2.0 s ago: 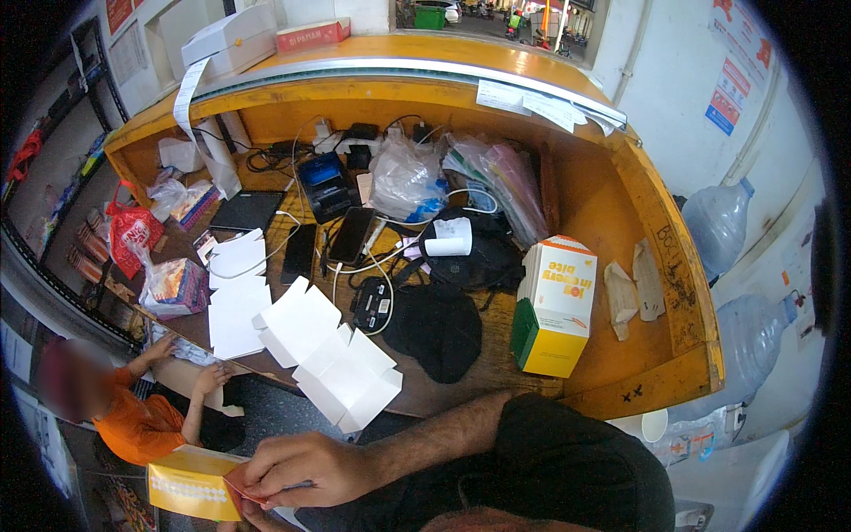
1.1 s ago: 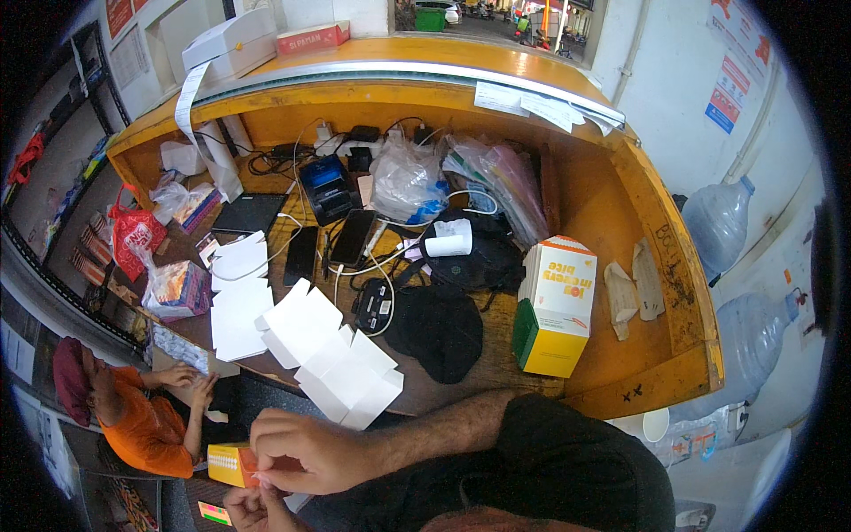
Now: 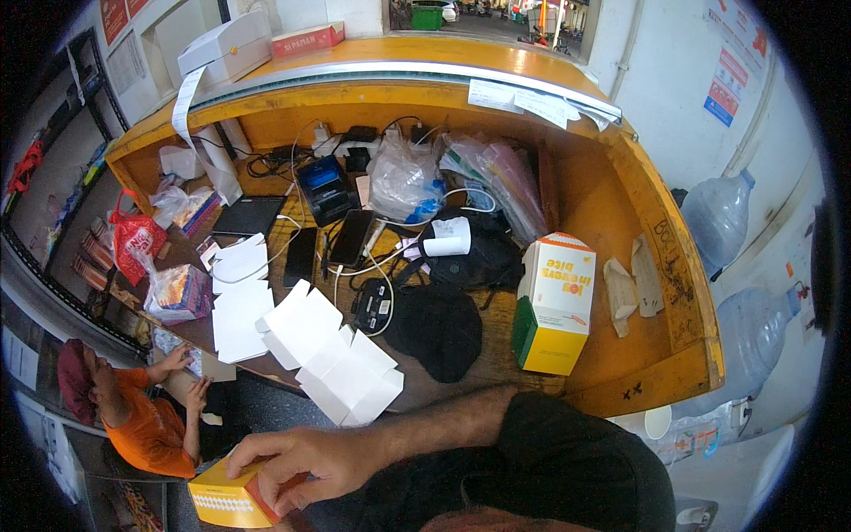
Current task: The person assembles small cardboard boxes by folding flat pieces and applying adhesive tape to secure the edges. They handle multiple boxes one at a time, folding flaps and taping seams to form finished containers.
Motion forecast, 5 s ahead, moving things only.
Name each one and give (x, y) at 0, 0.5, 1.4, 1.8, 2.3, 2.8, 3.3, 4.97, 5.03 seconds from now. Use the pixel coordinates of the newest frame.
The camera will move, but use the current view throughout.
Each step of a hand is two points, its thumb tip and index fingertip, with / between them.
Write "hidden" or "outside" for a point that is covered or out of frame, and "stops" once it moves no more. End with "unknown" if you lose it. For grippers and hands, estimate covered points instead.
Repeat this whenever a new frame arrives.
printed cardboard food box: (237, 492) (226, 463) (233, 490) (224, 484) (249, 507) (240, 478) (236, 473) (268, 519) (272, 525)
left hand: (250, 485)/(263, 490) (250, 499)/(261, 493) (303, 467)/(243, 462) (284, 466)/(252, 461) (263, 491)/(255, 489) (273, 475)/(265, 472) (275, 471)/(269, 465) (257, 502)/(239, 468) (262, 508)/(244, 473)
right hand: (288, 515)/(278, 502) (279, 501)/(253, 488) (263, 462)/(256, 452) (262, 460)/(254, 450) (277, 490)/(257, 475) (277, 466)/(267, 458) (275, 463)/(272, 456) (338, 515)/(234, 463) (335, 512)/(232, 465)

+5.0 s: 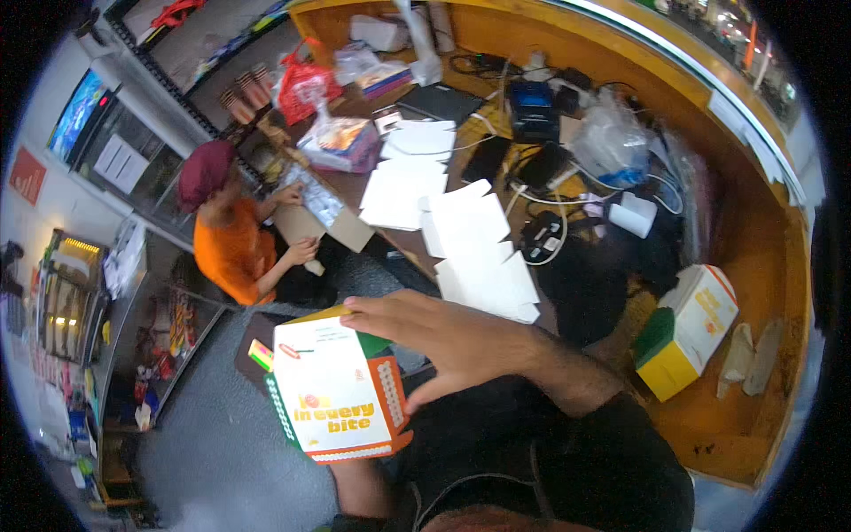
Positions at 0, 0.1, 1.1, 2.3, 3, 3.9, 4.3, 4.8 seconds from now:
printed cardboard food box: (338, 386) (338, 394) (312, 363) (333, 379) (348, 386) (320, 355) (331, 348) (350, 308)
left hand: (336, 364)/(334, 323) (337, 372)/(337, 330) (340, 373)/(324, 344) (355, 346)/(359, 329) (325, 358)/(341, 337) (361, 343)/(341, 327) (411, 354)/(386, 329) (327, 362)/(328, 338)
right hand: (413, 413)/(346, 316) (411, 409)/(343, 317) (384, 375)/(372, 356) (385, 327)/(388, 322) (381, 336)/(384, 329) (383, 348)/(364, 316) (384, 397)/(358, 388) (396, 360)/(384, 343)

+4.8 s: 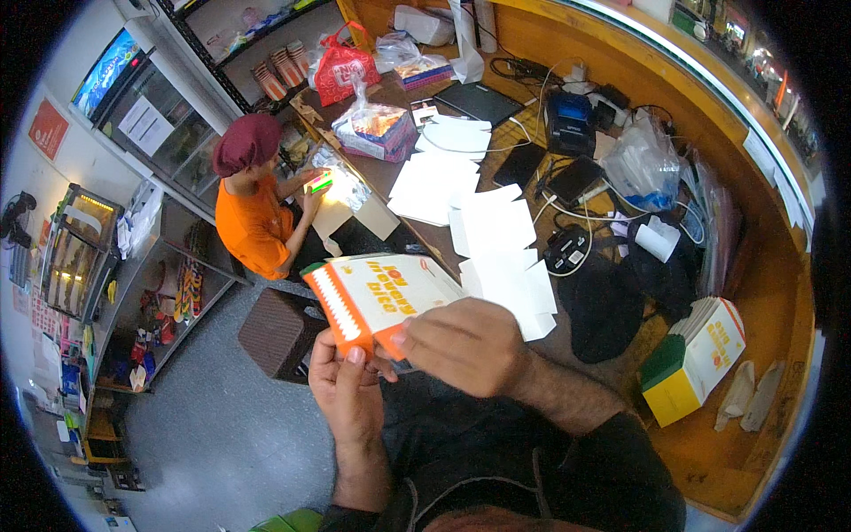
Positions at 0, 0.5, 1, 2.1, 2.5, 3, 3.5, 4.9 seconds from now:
printed cardboard food box: (379, 299) (353, 333) (373, 318) (362, 328) (369, 329) (362, 353) (357, 349) (340, 332)
left hand: (348, 351)/(351, 327) (390, 337)/(378, 328) (384, 333)/(378, 322) (398, 335)/(390, 331) (402, 339)/(392, 321) (399, 361)/(375, 332) (389, 360)/(381, 343) (435, 366)/(438, 355)
right hand: (418, 358)/(410, 339) (405, 336)/(408, 325) (422, 305)/(421, 307) (412, 330)/(413, 325) (415, 332)/(418, 328) (413, 368)/(412, 352) (405, 380)/(397, 368) (410, 329)/(402, 309)

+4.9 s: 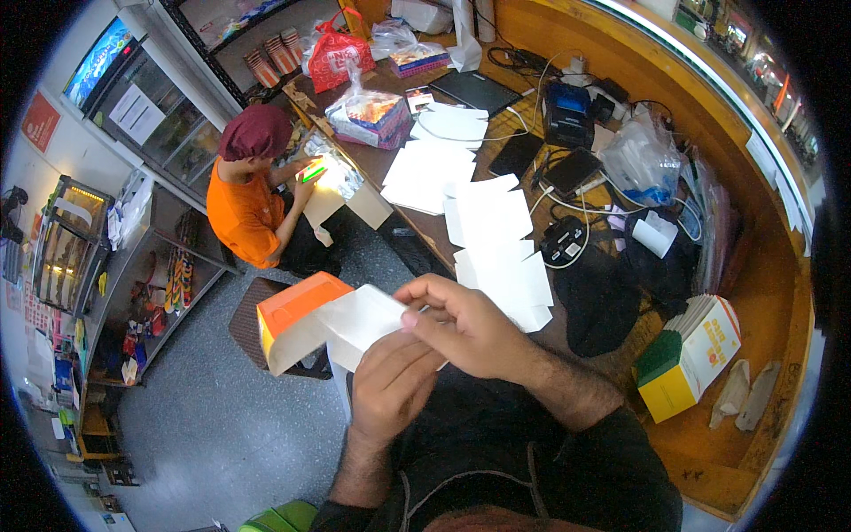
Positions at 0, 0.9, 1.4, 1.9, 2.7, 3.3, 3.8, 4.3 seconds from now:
printed cardboard food box: (332, 323) (315, 338) (315, 298) (312, 309) (310, 330) (305, 347) (304, 343) (312, 316)
left hand: (431, 358)/(434, 348) (385, 332)/(378, 316) (382, 334)/(388, 323) (376, 335)/(381, 318) (376, 341)/(377, 328) (376, 342)/(366, 328) (372, 356)/(369, 331) (363, 366)/(375, 341)
right hand: (405, 321)/(397, 300) (404, 335)/(406, 321) (408, 325)/(411, 322) (406, 337)/(413, 329) (399, 350)/(399, 336) (398, 365)/(392, 352) (393, 370)/(392, 356) (396, 363)/(386, 335)

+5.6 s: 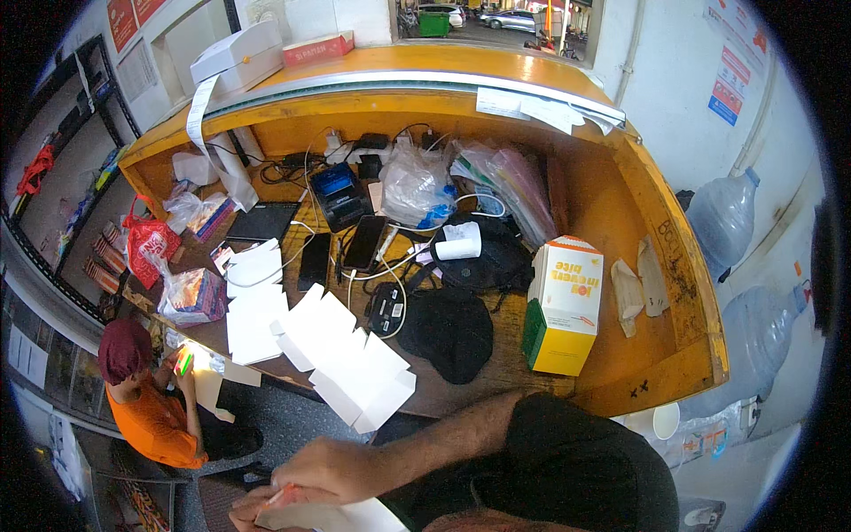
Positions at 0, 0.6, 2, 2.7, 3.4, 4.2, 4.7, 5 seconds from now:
printed cardboard food box: (332, 515) (357, 512) (336, 486) (348, 485) (286, 505) (365, 499) (572, 300) (556, 282)
left hand: (233, 527)/(243, 501) (245, 514)/(265, 497) (286, 474)/(286, 463) (284, 471)/(283, 465) outside/(208, 531) (293, 426)/(321, 431) (313, 432)/(344, 422) (317, 430)/(344, 421)
right hand: (290, 507)/(293, 493) (285, 490)/(304, 485) (277, 421)/(306, 443) (285, 450)/(319, 451) (296, 499)/(266, 485) (369, 499)/(336, 491) (543, 355)/(566, 318) (541, 296)/(560, 278)

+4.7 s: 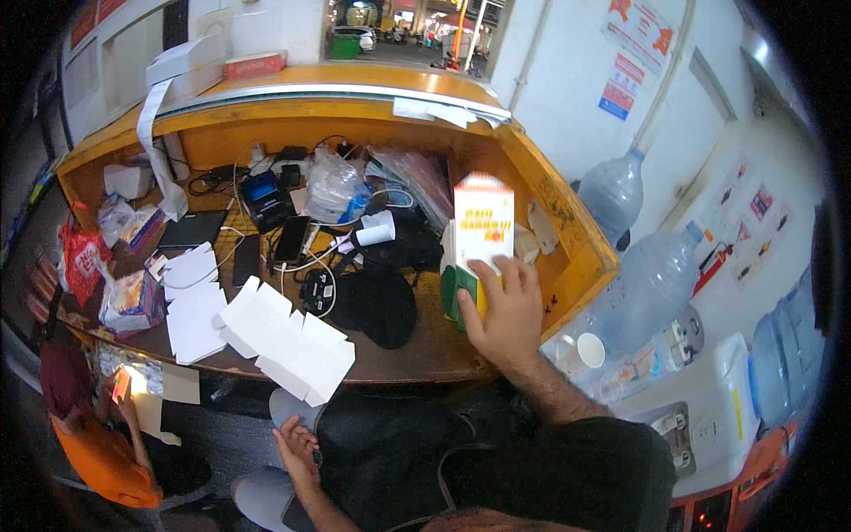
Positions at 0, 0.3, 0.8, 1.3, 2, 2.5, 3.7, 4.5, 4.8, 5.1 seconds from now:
printed cardboard food box: (481, 246) (468, 257) (463, 283) (463, 268) (476, 265) stops
flat cardboard box blank: (286, 339) (286, 339) (286, 339) (286, 339) (286, 339) (282, 341) (267, 311) (246, 462) (250, 429) (242, 469)
left hand: (267, 431)/(295, 418) (271, 430)/(295, 419) (283, 423)/(300, 415) (288, 425)/(300, 421) (292, 427)/(301, 426) (297, 430)/(301, 429) (312, 439)/(292, 436) (304, 487)/(304, 492) (301, 486)/(306, 486) (297, 479)/(299, 475)
right hand: (467, 298)/(479, 265) (456, 272)/(471, 256) (454, 261)/(456, 253) (446, 247)/(464, 229) (384, 267)/(394, 238) (330, 358)/(331, 325) (310, 338)/(312, 332) (292, 465)/(294, 463) (303, 467)/(299, 460) (314, 471)/(301, 464)

